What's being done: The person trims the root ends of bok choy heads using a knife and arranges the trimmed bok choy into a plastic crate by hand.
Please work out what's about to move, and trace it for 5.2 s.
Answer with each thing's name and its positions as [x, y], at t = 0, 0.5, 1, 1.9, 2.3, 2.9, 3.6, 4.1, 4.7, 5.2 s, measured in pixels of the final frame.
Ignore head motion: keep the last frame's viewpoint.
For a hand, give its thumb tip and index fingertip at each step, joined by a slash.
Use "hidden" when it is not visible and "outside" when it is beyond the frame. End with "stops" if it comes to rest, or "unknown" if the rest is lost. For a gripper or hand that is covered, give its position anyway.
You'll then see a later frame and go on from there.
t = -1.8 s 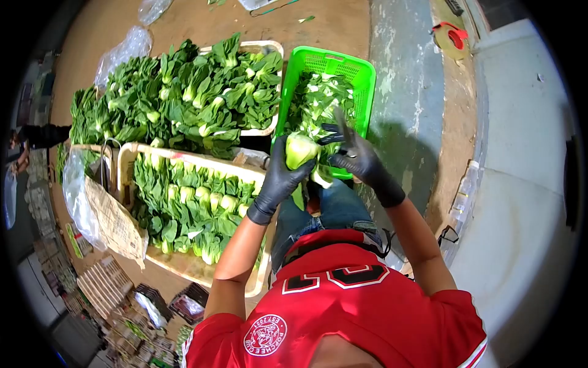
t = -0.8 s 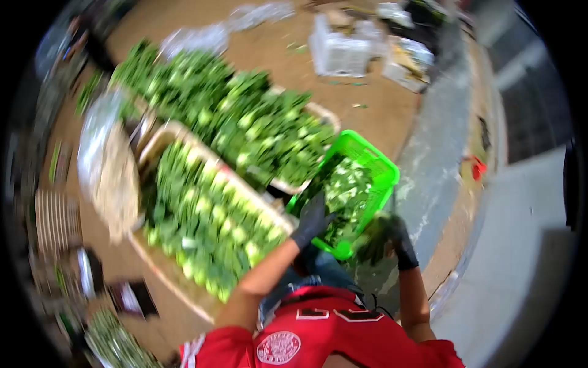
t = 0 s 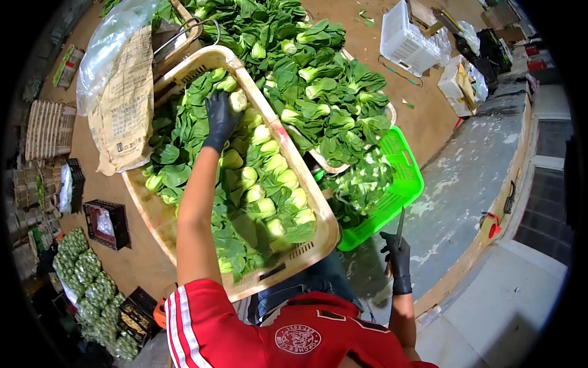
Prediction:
knife: [400, 234] [408, 236] [403, 267] [424, 233] [423, 227] [411, 238] [386, 259] [425, 253] [426, 240] [415, 223]
bok choy head: [234, 105] [385, 256] [411, 271] [385, 257] [326, 87] [326, 87] hidden hidden hidden hidden
bok choy head: hidden hidden hidden hidden [221, 93] [220, 96] [391, 253] [408, 269] [391, 260] [295, 88]
left hand: [243, 111]/[231, 95] [381, 259]/[384, 221] [399, 273]/[405, 254] [388, 238]/[388, 240] [265, 103]/[252, 92] [225, 106]/[218, 83] [387, 266]/[388, 241] [416, 265]/[419, 238] [408, 260]/[406, 240] [247, 97]/[230, 77]
right hand: [389, 238]/[385, 236] [380, 260]/[391, 226] [406, 270]/[411, 271] [413, 245]/[406, 240] [413, 233]/[419, 226] [383, 242]/[383, 237] [394, 263]/[401, 260] [408, 268]/[420, 251] [415, 256]/[414, 246] [406, 232]/[412, 226]

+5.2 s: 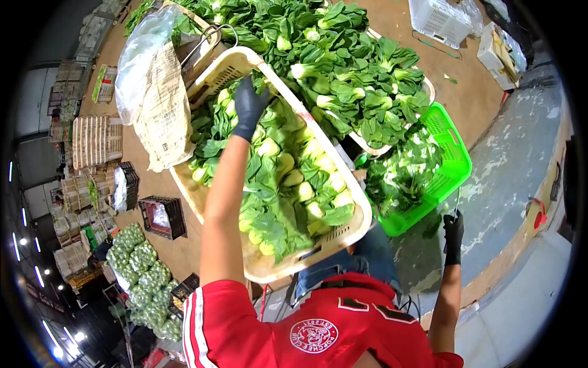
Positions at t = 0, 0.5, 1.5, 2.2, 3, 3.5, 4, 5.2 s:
knife: [457, 207] [390, 175] [437, 263] [473, 227] [437, 201] [403, 230] [429, 261] [438, 174]
bok choy head: hidden [276, 132] [430, 259] hidden hidden hidden hidden hidden
bok choy head: hidden hidden hidden hidden [243, 123] [371, 253] [422, 254] [379, 201]
left hand: [270, 89]/[251, 74] [273, 162]/[264, 146] [422, 264]/[434, 246] [426, 207]/[426, 180] [260, 140]/[252, 125] [371, 261]/[368, 211] [421, 264]/[429, 236] [374, 161]/[395, 175]
right hand: [447, 216]/[455, 210] [375, 195]/[376, 185] [442, 261]/[448, 264] [461, 239]/[463, 231] [426, 210]/[422, 205] [376, 250]/[379, 226] [433, 267]/[441, 270] [423, 198]/[425, 190]

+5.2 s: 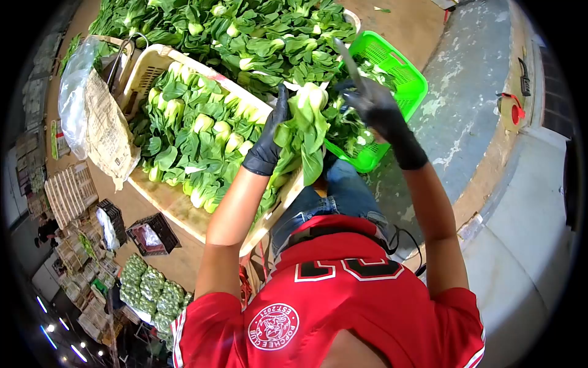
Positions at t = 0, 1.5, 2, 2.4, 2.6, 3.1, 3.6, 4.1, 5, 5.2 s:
knife: [352, 70] [378, 126] [349, 122] [380, 119] [381, 153] [407, 136] [392, 116] [400, 110] [392, 128] [357, 127]
bok choy head: hidden [208, 122] [209, 146] [331, 133] [339, 139] [356, 151] [367, 168] [365, 151] [250, 50] hidden
left hand: [280, 85]/[314, 93] [210, 125]/[199, 120] [188, 154]/[178, 129] [365, 162]/[340, 111] [371, 153]/[357, 118] [388, 168]/[379, 134] [374, 148]/[377, 127] [390, 136]/[377, 119] [223, 144]/[210, 138] [209, 150]/[198, 137]
right hand: [343, 99]/[348, 93] [372, 138]/[375, 139] [342, 144]/[342, 135] [353, 145]/[368, 118] [390, 160]/[399, 157] [399, 145]/[405, 147] [389, 147]/[385, 131] [390, 125]/[392, 133] [388, 137]/[390, 140] [348, 145]/[349, 138]

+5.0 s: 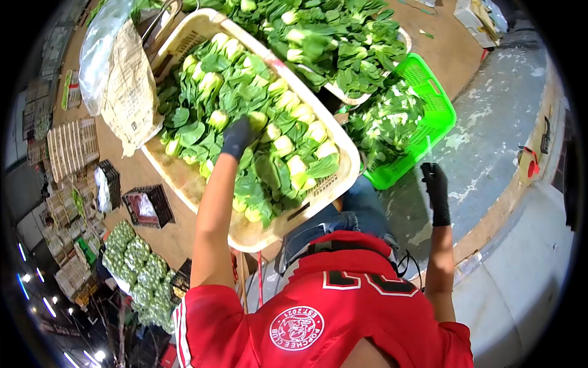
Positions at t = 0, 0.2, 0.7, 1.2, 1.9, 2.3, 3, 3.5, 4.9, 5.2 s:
knife: [430, 158] [404, 152] [413, 185] [429, 168] [458, 158] [453, 153] [415, 165] hidden [453, 161] [457, 167]
bok choy head: [254, 124] [247, 130] [361, 166] [398, 187] [384, 176] [324, 37] [324, 37] hidden hidden hidden
bok choy head: hidden hidden [232, 137] [232, 137] [232, 137] [232, 137] [222, 152] [265, 147] [394, 193] [405, 200]
left hand: [260, 134]/[246, 123] [247, 137]/[235, 119] [386, 200]/[378, 156] [429, 213]/[437, 182] [422, 172]/[422, 163] [288, 90]/[286, 83] [224, 158]/[215, 140] [221, 161]/[243, 130] [439, 184]/[433, 162] [441, 191]/[435, 173]
right hand: [424, 166]/[425, 169] [393, 167]/[394, 160] [395, 194]/[403, 179] [428, 178]/[427, 185] [445, 179]/[441, 169] [445, 160]/[454, 149] [408, 167]/[411, 172] [396, 169]/[402, 175] [439, 180]/[439, 165] [443, 187]/[441, 174]

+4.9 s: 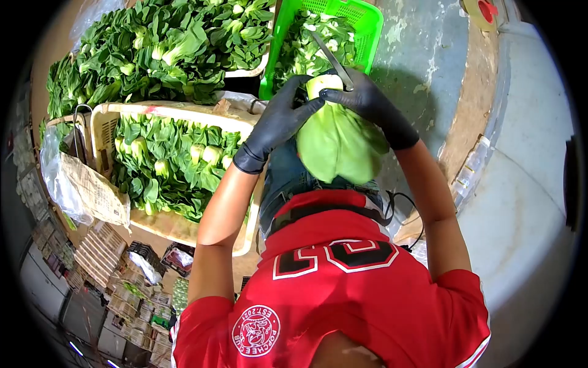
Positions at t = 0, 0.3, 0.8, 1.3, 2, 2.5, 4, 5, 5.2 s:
knife: [334, 63] [343, 65] [317, 69] [277, 51] [259, 160] [332, 97] [228, 161] [338, 47] [356, 52]
bok choy head: [336, 129] [354, 128] [184, 49] [184, 49] [184, 49] [184, 49] hidden hidden hidden
bok choy head: [211, 158] [211, 158] [211, 158] [210, 159] [251, 147] [309, 135] hidden hidden hidden
bok choy head: hidden hidden hidden hidden hidden hidden [222, 152] [263, 118] [191, 78]
left hand: [323, 102]/[312, 82] [332, 108]/[321, 91] [266, 107]/[240, 85] [214, 163]/[200, 149] [264, 161]/[230, 132] [324, 135]/[302, 92] [237, 160]/[204, 141] [238, 92]/[260, 84] [162, 77]/[177, 62]
right hand: [325, 97]/[327, 78] [335, 101]/[335, 86] [320, 97]/[324, 88] [268, 66]/[275, 67] [278, 150]/[290, 144] [328, 123]/[324, 83] [246, 155]/[252, 148] [328, 82]/[332, 75] [353, 79]/[353, 76]

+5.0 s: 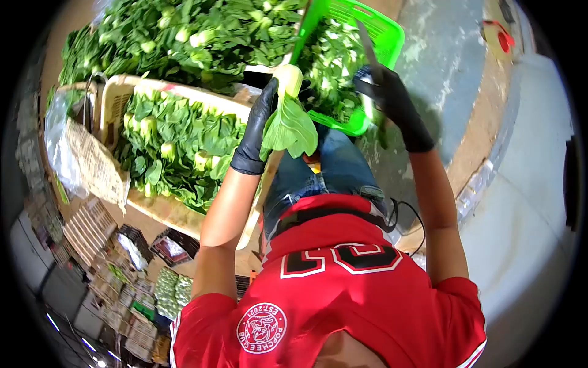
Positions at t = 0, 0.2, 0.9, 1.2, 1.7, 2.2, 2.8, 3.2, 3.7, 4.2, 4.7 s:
knife: [370, 55] [383, 63] [333, 87] [330, 105] [294, 141] [390, 88] [374, 60] [352, 82] [326, 86] [281, 97] [354, 116]
bok choy head: [289, 110] [223, 59] hidden hidden hidden hidden hidden hidden hidden hidden hidden
bok choy head: hidden hidden [238, 158] [198, 183] [284, 126] [323, 122] [197, 53] hidden hidden hidden hidden
bok choy head: hidden hidden [241, 173] [241, 173] hidden hidden hidden [240, 170] [221, 183] [262, 162] [317, 137]
left hand: [270, 81]/[291, 77] [195, 52]/[211, 41] [247, 163]/[233, 152] [210, 188]/[189, 174] [297, 152]/[276, 116] [327, 117]/[325, 94] [157, 66]/[189, 56] [254, 175]/[249, 162] [235, 187]/[219, 172] [260, 128]/[287, 120] [324, 156]/[328, 118]
right hand: [357, 86]/[360, 80] [377, 88]/[377, 85] [336, 105]/[335, 95] [325, 113]/[333, 112] [317, 142]/[326, 132] [374, 106]/[379, 89] [364, 83]/[367, 76] [347, 98]/[349, 93] [324, 121]/[327, 118] [279, 136]/[278, 110] [349, 129]/[349, 109]

